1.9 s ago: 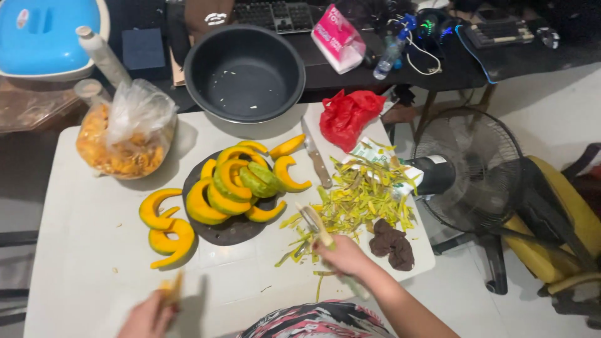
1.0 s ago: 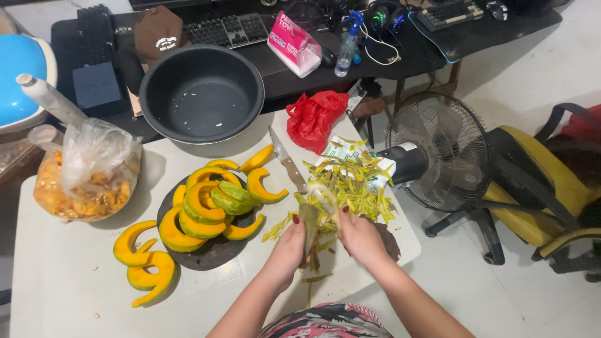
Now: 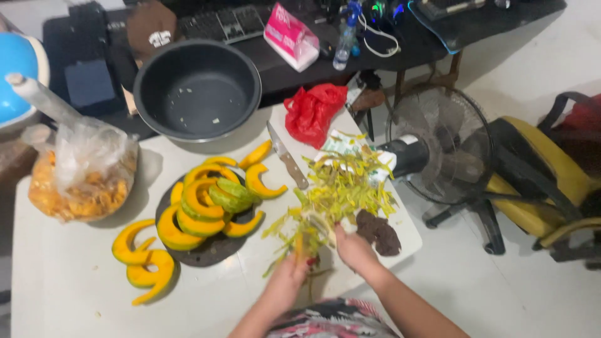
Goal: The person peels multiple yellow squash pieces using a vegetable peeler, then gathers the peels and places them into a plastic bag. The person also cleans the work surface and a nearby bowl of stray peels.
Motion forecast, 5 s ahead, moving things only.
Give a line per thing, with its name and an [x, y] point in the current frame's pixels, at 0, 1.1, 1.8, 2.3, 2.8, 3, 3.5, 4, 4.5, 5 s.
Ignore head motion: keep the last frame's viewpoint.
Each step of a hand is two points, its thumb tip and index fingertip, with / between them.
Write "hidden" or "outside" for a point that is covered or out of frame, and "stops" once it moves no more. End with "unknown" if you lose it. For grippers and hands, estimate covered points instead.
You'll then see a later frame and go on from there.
crescent squash slice: [302, 244] [313, 250] [303, 246] [305, 240] [301, 245] [310, 254] [296, 253] [298, 247] [320, 258] [303, 256]
green-handled vegetable peeler: [331, 232] [332, 241] [331, 246] [344, 235] [329, 238] [329, 242] [322, 252] [322, 241] [323, 246] [326, 249]
left hand: [311, 259]/[307, 264] [321, 268]/[304, 269] [315, 261]/[313, 252] [314, 248]/[319, 246] [319, 264]/[317, 255] [323, 277]/[319, 261] [307, 264]/[305, 252] [308, 260]/[305, 252] [322, 284]/[314, 263] [313, 265]/[297, 255]
right hand: [338, 228]/[342, 256] [337, 225]/[344, 247] [336, 233]/[340, 256] [347, 217]/[347, 250] [336, 228]/[339, 248] [332, 230]/[340, 252] [321, 238]/[330, 259] [323, 228]/[327, 239] [325, 232]/[337, 251] [329, 236]/[336, 258]

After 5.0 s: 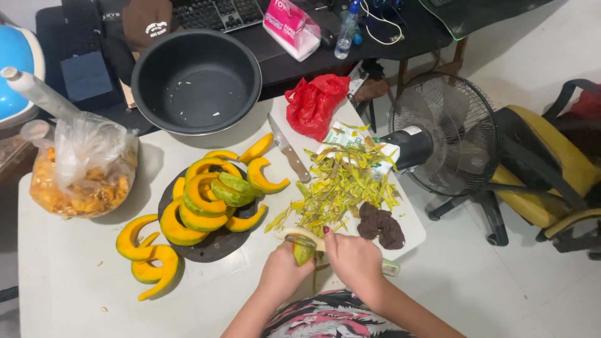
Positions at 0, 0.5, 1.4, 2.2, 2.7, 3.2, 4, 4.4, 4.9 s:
crescent squash slice: [302, 252] [304, 232] [304, 234] [298, 224] [301, 225] [299, 227] [302, 243] [317, 255] [319, 259]
green-handled vegetable peeler: [325, 245] [330, 220] [325, 218] [332, 214] [318, 198] [322, 229] [326, 240] [330, 238] [331, 237]
left hand: [313, 260]/[296, 251] [316, 254]/[309, 236] [315, 255]/[308, 238] [274, 224]/[273, 210] [314, 248]/[313, 237] [309, 240]/[298, 240] [314, 256]/[307, 251] [323, 273]/[313, 250] [320, 278]/[310, 258]
right hand: [328, 232]/[336, 254] [337, 210]/[342, 243] [331, 203]/[334, 230] [320, 198]/[316, 204] [313, 197]/[322, 216] [321, 217]/[331, 236] [330, 227]/[334, 249] [330, 225]/[338, 242] [335, 223]/[340, 241]

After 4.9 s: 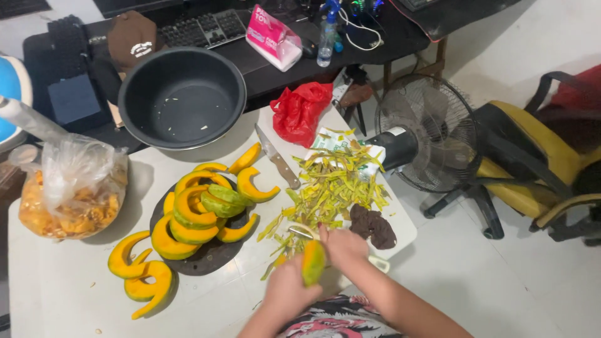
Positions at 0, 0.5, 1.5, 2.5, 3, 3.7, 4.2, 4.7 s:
crescent squash slice: [313, 262] [288, 236] [309, 249] [139, 284] [103, 292] stops
green-handled vegetable peeler: [324, 240] [317, 232] [308, 231] [222, 294] [202, 273] stops
white packet with green print: [347, 150] [347, 150] [347, 150] [347, 150] [347, 150] [343, 138] [344, 129] [329, 158]
left hand: [314, 281]/[304, 262] [303, 245]/[295, 237] [314, 275]/[304, 251] unknown
right hand: [327, 227]/[334, 243] [323, 217]/[328, 241] [323, 228]/[331, 244] [231, 308]/[233, 287] [317, 227]/[324, 218] [375, 158]/[376, 153] [366, 156]/[365, 145] [348, 170]/[340, 157]

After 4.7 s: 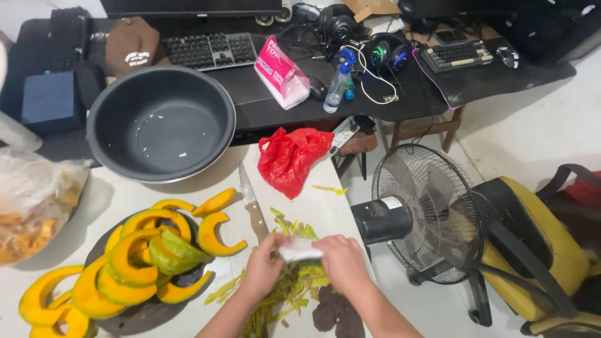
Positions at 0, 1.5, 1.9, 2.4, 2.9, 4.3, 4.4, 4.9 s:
white packet with green print: [300, 250] [239, 91] stops
wooden-handled knife: [253, 205] [253, 205] [252, 204] [252, 201] [244, 193] [234, 199] stops
dark brown cloth: [336, 313] [336, 313] [322, 319] [337, 178] [298, 260] [207, 333] outside outside
bunch of green squash peels: [286, 286] [286, 286] [286, 286] [286, 286] [288, 288] [307, 294] stops
short squash wedge: [214, 202] [214, 202] [214, 202] [214, 202] [216, 188] [208, 183] stops
right hand: [325, 259]/[318, 241] [295, 203]/[299, 199] [323, 330]/[330, 320] [346, 184]/[335, 176] [312, 248]/[300, 249] outside outside outside

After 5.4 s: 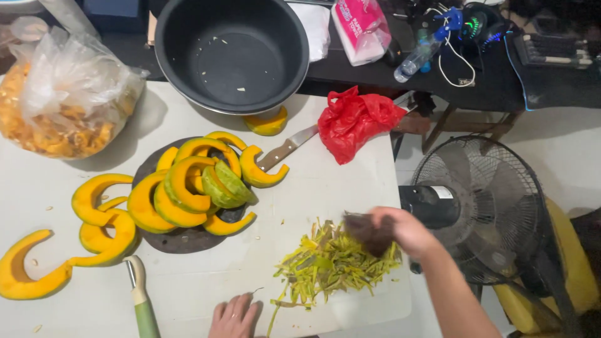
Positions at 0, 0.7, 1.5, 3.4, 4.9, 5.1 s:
dark brown cloth: [369, 232] [390, 252] [329, 206] [388, 216] stops
clear plastic bag of squash scraps: [68, 98] [68, 98] [68, 98] [161, 202] [312, 187] [316, 193]
bunch of green squash peels: [336, 263] [309, 262] [305, 264] [312, 284] stops
left hand: [257, 325]/[254, 302] [268, 323]/[265, 273] [248, 276]/[248, 259] unknown
right hand: [377, 232]/[376, 229] [399, 258]/[394, 241] [334, 212]/[321, 203] [284, 232]/[273, 218] [377, 203]/[379, 193] [366, 242]/[385, 227]

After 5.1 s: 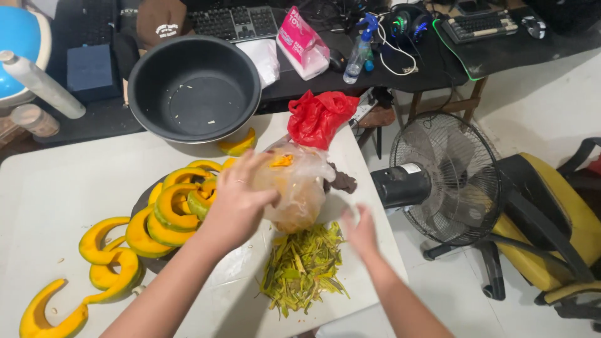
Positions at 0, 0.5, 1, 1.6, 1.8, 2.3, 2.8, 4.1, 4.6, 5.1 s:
clear plastic bag of squash scraps: [293, 188] [283, 183] [281, 185] [271, 175] [275, 162] [294, 187] [291, 187] [283, 139] [285, 139] [288, 145]
bunch of green squash peels: [302, 267] [304, 264] [299, 260] [314, 204] [281, 205] [287, 195] [279, 197] [284, 149] [283, 146] [287, 150]
left hand: [257, 194]/[265, 190] [246, 195]/[247, 156] [248, 209]/[243, 156] [247, 223]/[227, 157] [251, 226]/[228, 159] [253, 226]/[234, 163] [269, 237]/[229, 158] [249, 113]/[220, 62] [253, 118]/[232, 64] [254, 141]/[236, 85]
right hand: [340, 216]/[356, 200] [282, 281]/[293, 253] [303, 260]/[304, 238] [319, 174]/[296, 168] [292, 163]/[273, 164] [273, 176]/[313, 162] [273, 175]/[278, 177] [307, 233]/[311, 213] [284, 249]/[281, 225] [301, 262]/[305, 236]

